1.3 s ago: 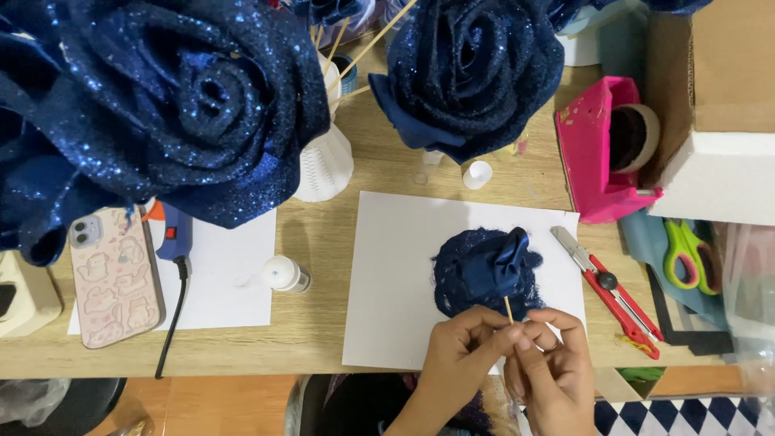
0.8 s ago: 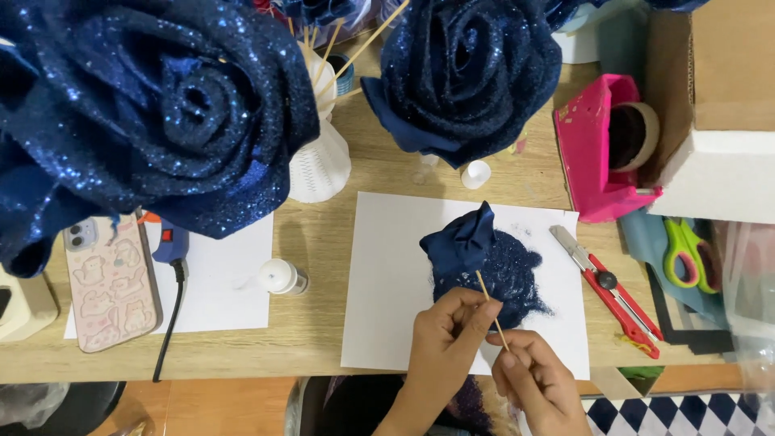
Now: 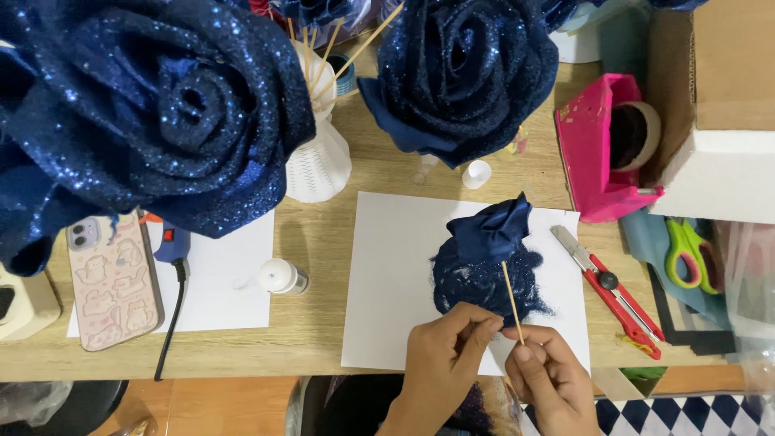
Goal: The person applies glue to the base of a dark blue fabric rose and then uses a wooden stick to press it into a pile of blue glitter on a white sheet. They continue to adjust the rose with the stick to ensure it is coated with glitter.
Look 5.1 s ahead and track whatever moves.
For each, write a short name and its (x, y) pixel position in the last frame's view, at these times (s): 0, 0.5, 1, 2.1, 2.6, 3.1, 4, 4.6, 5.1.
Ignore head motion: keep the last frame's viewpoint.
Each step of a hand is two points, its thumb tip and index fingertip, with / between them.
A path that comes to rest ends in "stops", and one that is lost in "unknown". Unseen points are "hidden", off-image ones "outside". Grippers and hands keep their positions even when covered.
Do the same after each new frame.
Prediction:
small dark blue fabric rose on a wooden stick: (494, 234) (529, 235) (536, 270) (541, 270) (517, 270) (505, 280) (472, 265) (524, 283) (512, 275)
left hand: (493, 323)/(497, 329) (306, 369)/(323, 386) (209, 421)/(213, 433) (201, 383)/(196, 391) (235, 416)/(217, 423) outside (476, 362)/(490, 373) (464, 368)/(474, 368) (454, 365)/(464, 365)
right hand: (520, 347)/(504, 334) (567, 344)/(549, 332) (622, 364)/(619, 334) (615, 365)/(621, 328) (600, 355)/(589, 346) (585, 362)/(580, 356) (490, 399)/(479, 397) (483, 383)/(490, 333) (483, 370)/(485, 306)

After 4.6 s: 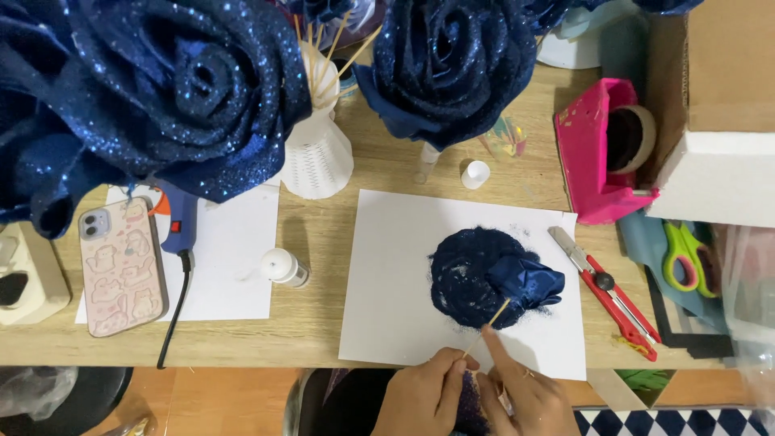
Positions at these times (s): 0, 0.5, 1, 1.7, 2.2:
small dark blue fabric rose on a wooden stick: (523, 281) (511, 273) (508, 273) (501, 267) (493, 265)
left hand: (462, 364)/(472, 365) (452, 360)/(463, 361) (452, 358)/(463, 361) (449, 356)/(450, 347) (445, 354)/(446, 348)
right hand: (481, 380)/(488, 330) (481, 367)/(484, 303) (477, 369)/(475, 309) (482, 359)/(476, 310) (480, 356)/(474, 304)

